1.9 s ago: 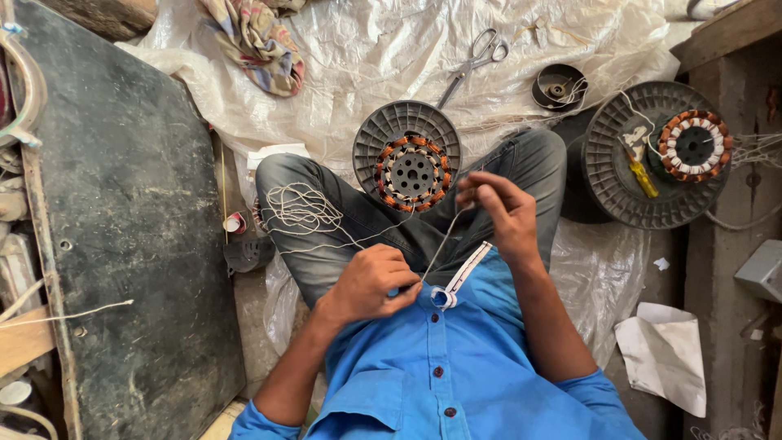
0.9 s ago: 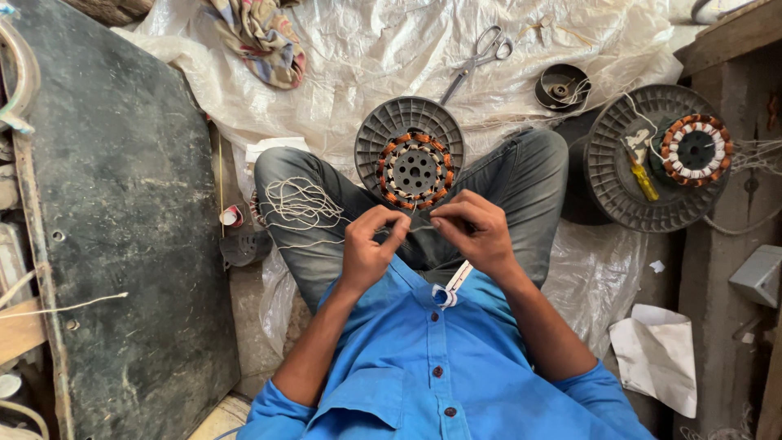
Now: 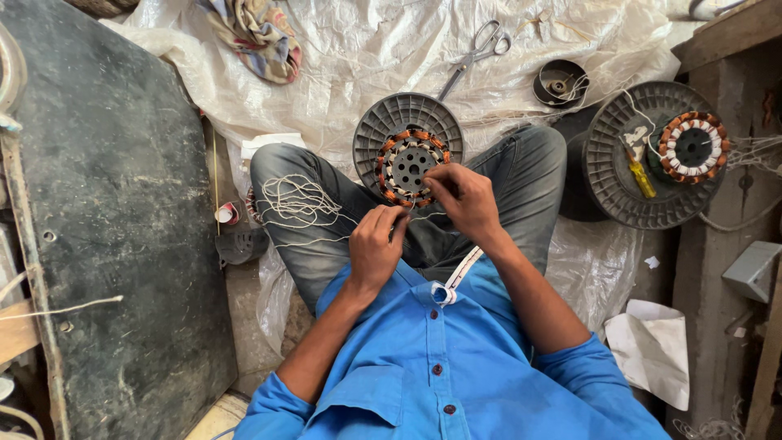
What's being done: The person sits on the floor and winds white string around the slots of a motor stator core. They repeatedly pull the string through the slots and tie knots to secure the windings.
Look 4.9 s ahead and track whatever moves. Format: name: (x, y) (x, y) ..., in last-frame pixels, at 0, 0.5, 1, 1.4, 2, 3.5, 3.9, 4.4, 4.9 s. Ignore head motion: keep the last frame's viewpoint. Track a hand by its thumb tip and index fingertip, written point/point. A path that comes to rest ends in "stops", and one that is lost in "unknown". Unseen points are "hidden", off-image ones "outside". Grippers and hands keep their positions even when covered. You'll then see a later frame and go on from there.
white string: (304, 204) (303, 203) (305, 192) (306, 190) (321, 203) (414, 209) (416, 203) (418, 199) (420, 197)
left hand: (407, 220)/(402, 212) (404, 215)/(402, 198) (410, 213)/(410, 200) (407, 209)/(406, 199) (418, 241)/(423, 237) (418, 231)/(421, 229) (401, 225)/(405, 222) stops
right hand: (428, 180)/(431, 174) (416, 183)/(417, 178) (405, 200)/(406, 186) (398, 297)/(383, 278) (433, 284)/(421, 220) (445, 216)/(457, 204) (595, 136)/(619, 116) (659, 121)/(644, 129) (511, 188)/(501, 192)

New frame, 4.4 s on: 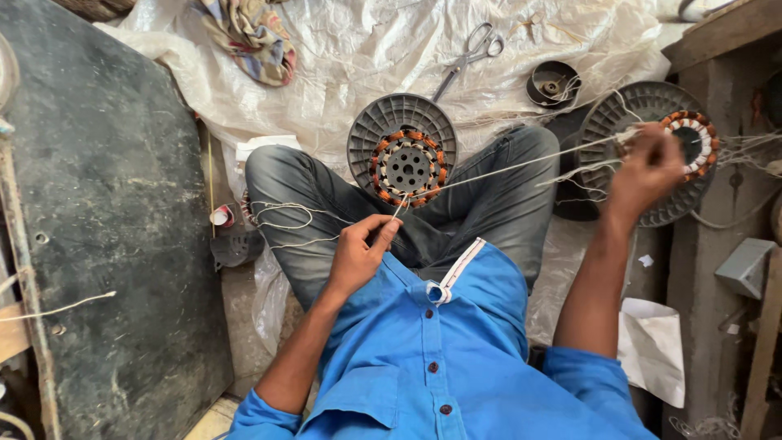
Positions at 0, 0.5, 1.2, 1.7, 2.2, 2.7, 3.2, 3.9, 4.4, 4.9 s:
white string: (413, 198) (415, 196) (435, 191) (571, 183) (581, 183) (533, 172) (579, 182) (594, 182) (579, 183) (582, 185)
left hand: (397, 225)/(399, 224) (398, 227)/(401, 224) (391, 227)/(391, 222) (395, 228)/(392, 221) (397, 225)/(392, 222) (390, 226)/(387, 223) (412, 227)/(390, 205) (412, 228)/(409, 224) (405, 219)/(413, 222) (407, 240)/(413, 238)
right hand: (648, 120)/(633, 127) (505, 187)/(495, 190) (618, 154)/(577, 162) (451, 209)/(449, 208) (449, 215)/(456, 196) (559, 143)/(576, 125) (450, 213)/(451, 209) (507, 164)/(545, 134) (405, 299)/(401, 294) (423, 249)/(415, 237)

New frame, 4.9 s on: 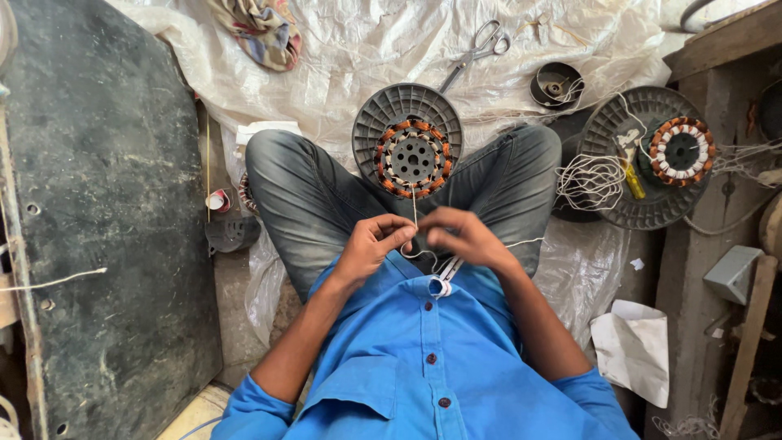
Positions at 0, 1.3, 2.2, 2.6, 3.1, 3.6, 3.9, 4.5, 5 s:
white string: (588, 183) (592, 178) (601, 182) (602, 180) (464, 188) (424, 211) (408, 229) (396, 198) (338, 180)
left hand: (410, 232)/(415, 230) (405, 205)/(409, 183) (413, 248)/(415, 235) (425, 261)/(420, 216) (289, 199)/(285, 191) (304, 198)/(307, 192) (317, 196)/(306, 176) (328, 178)/(303, 152) (224, 162)/(215, 154)
right hand: (426, 241)/(417, 230) (413, 225)/(405, 223) (450, 252)/(442, 255) (437, 242)/(433, 236) (508, 179)/(508, 173) (445, 223)/(442, 211) (429, 238)/(428, 229) (443, 218)/(446, 211) (474, 194)/(476, 187)

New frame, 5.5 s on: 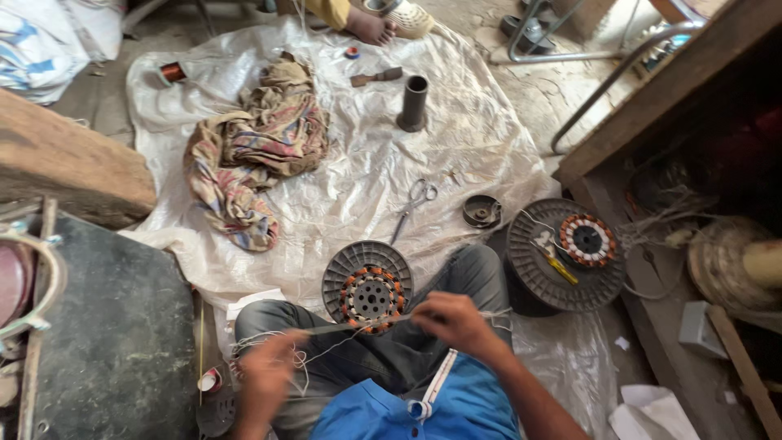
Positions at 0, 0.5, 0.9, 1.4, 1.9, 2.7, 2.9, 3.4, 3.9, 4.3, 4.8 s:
white string: (320, 330) (285, 340) (289, 341) (281, 336) (277, 346) (278, 344) (277, 342) (281, 344) (276, 348) (275, 336) (280, 342)
left hand: (292, 353)/(301, 335) (380, 365)/(378, 336) (271, 330)/(242, 312) (307, 345)/(312, 331) (384, 361)/(384, 339) (389, 356)/(389, 336) (371, 348)/(373, 344) (411, 371)/(406, 360) (381, 349)/(379, 339) (370, 331)/(370, 328) (382, 333)/(367, 325)
right hand: (416, 321)/(417, 315) (385, 354)/(385, 346) (415, 333)/(416, 327) (418, 324)/(417, 318) (388, 357)/(386, 348) (391, 350)/(390, 344) (408, 339)/(406, 332) (413, 312)/(404, 305) (389, 344)/(384, 337) (395, 331)/(393, 321) (398, 298)/(394, 290)

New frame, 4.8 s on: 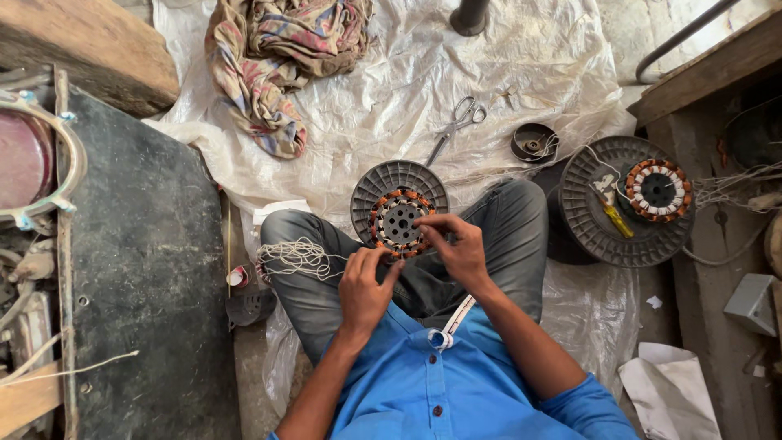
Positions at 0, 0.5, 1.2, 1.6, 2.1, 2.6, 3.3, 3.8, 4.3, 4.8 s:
white string: (298, 259) (298, 259) (297, 266) (290, 259) (296, 260) (373, 252) (393, 252) (398, 254) (398, 255) (402, 245)
left hand: (402, 263)/(388, 254) (395, 264)/(389, 249) (399, 260)/(397, 250) (395, 261)/(392, 255) (397, 293)/(403, 292) (362, 264)/(379, 266) (388, 270)/(396, 270) (395, 271)/(402, 270) (396, 272)/(400, 271) (389, 271)/(394, 271)
right hand: (423, 230)/(420, 221) (414, 230)/(414, 222) (409, 235)/(407, 227) (401, 251)/(399, 235) (412, 304)/(404, 265) (618, 199)/(615, 202) (523, 223)/(516, 217) (435, 275)/(438, 271) (470, 238)/(472, 219) (572, 187)/(578, 185)

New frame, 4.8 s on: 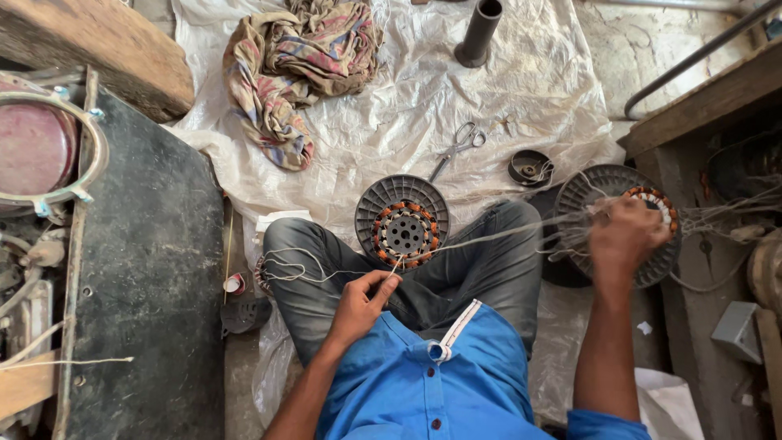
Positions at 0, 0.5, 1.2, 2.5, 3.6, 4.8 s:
white string: (409, 257) (419, 262) (418, 259) (576, 240) (492, 227) (579, 243)
left hand: (397, 282)/(401, 282) (405, 284)/(408, 282) (401, 281)/(404, 279) (406, 287)/(406, 282) (396, 287)/(402, 278) (397, 235)/(393, 225)
right hand: (578, 207)/(584, 205) (459, 276)/(462, 272) (454, 271)/(455, 270) (441, 275)/(446, 263) (505, 224)/(511, 221) (430, 272)/(431, 263)

